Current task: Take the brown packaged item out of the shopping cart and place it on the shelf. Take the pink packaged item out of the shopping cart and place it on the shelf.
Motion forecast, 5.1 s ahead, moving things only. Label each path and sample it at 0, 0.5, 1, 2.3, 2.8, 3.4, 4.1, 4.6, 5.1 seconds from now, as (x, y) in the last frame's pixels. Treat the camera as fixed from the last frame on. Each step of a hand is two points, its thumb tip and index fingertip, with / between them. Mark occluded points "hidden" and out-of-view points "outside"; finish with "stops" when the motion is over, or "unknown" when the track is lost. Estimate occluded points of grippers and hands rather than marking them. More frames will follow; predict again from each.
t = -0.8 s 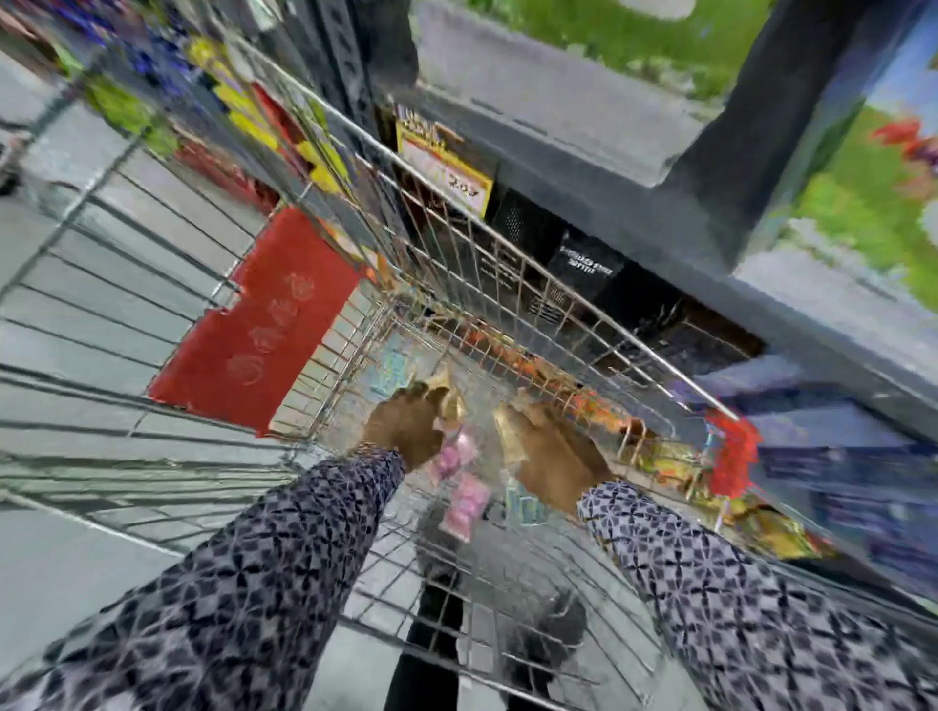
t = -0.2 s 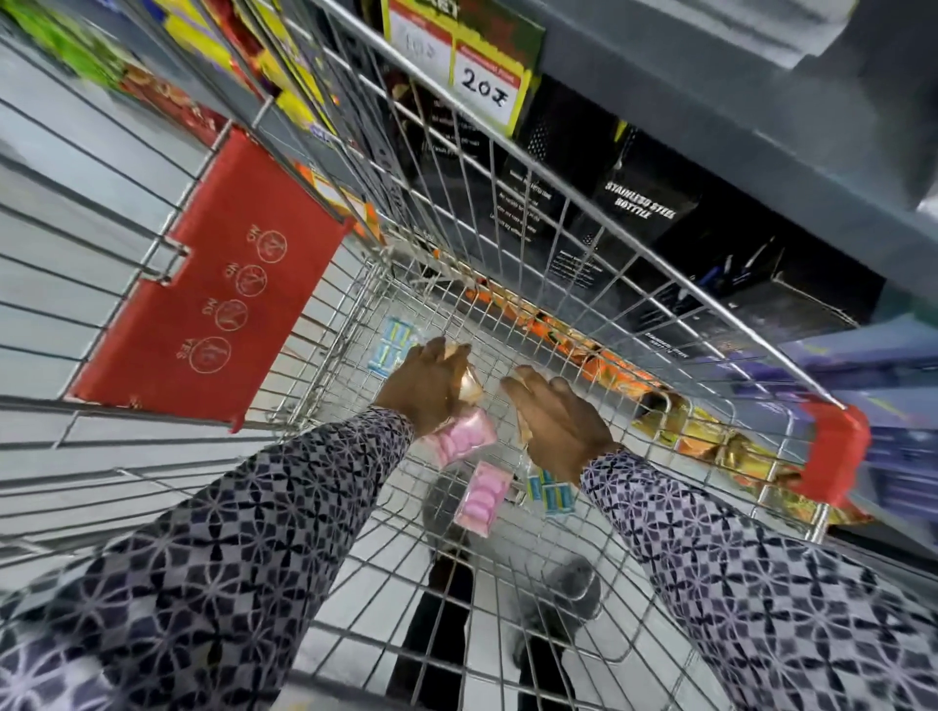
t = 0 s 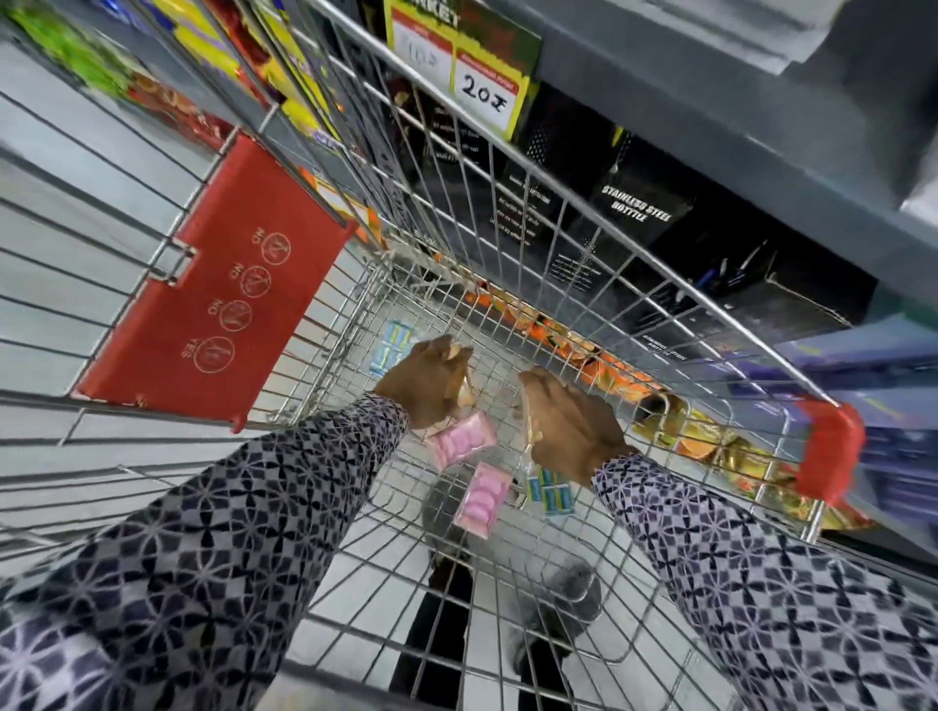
brown eraser pack: (529, 415) (543, 401) hidden hidden hidden hidden hidden hidden hidden
pink eraser pack: (482, 500) (482, 500) (482, 500) (482, 500) (482, 500) (482, 500) (499, 450) (497, 446) hidden
left hand: (460, 406)/(464, 346) (442, 430)/(475, 339) unknown
right hand: (556, 441)/(529, 372) (527, 463)/(546, 339) unknown

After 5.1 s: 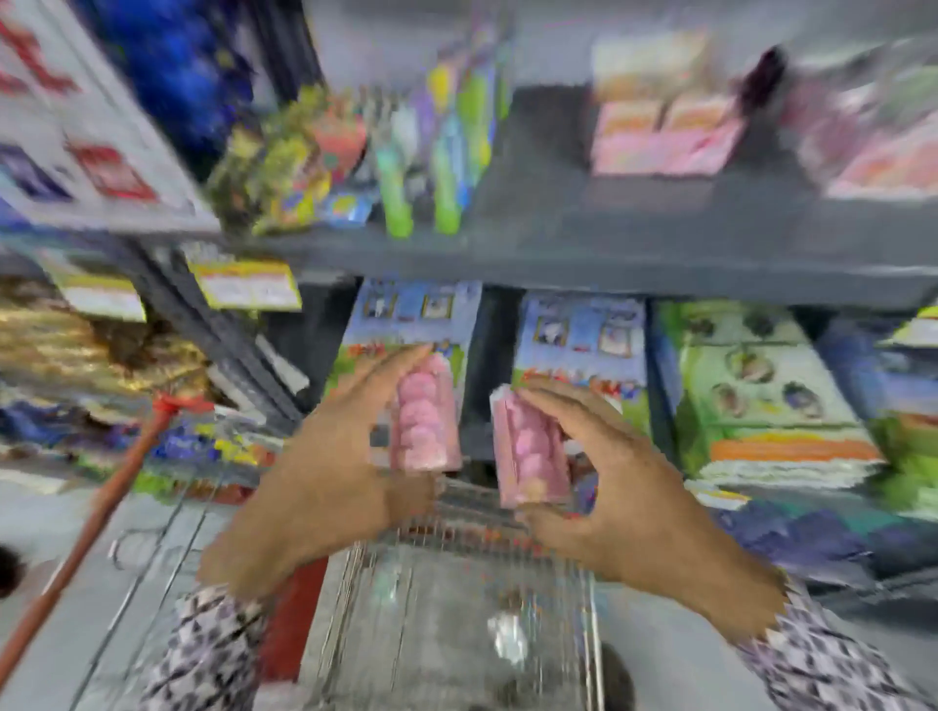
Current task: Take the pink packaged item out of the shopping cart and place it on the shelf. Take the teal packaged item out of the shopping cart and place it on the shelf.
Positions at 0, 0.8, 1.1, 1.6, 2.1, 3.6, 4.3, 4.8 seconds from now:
pink eraser pack: (424, 416) (636, 79) stops
pink eraser pack: (528, 449) (709, 71) (695, 64) (701, 69) stops
teal striped packet: (388, 588) hidden hidden hidden hidden (517, 332) (901, 58) (913, 43)
teal striped packet: (509, 635) (509, 635) (509, 635) (509, 635) (509, 635) (732, 340) outside outside
left hand: (440, 470)/(437, 346) (644, 96)/(642, 69) (635, 79)/(646, 57) (523, 249)/(506, 174) (395, 581)/(400, 566) (554, 347)/(540, 334) (929, 82)/(872, 76) outside/(915, 91)
right hand: (538, 492)/(529, 380) (719, 101)/(697, 64) (718, 89)/(696, 78) (600, 282)/(601, 202) (506, 623)/(484, 595) (742, 360)/(814, 353) outside outside

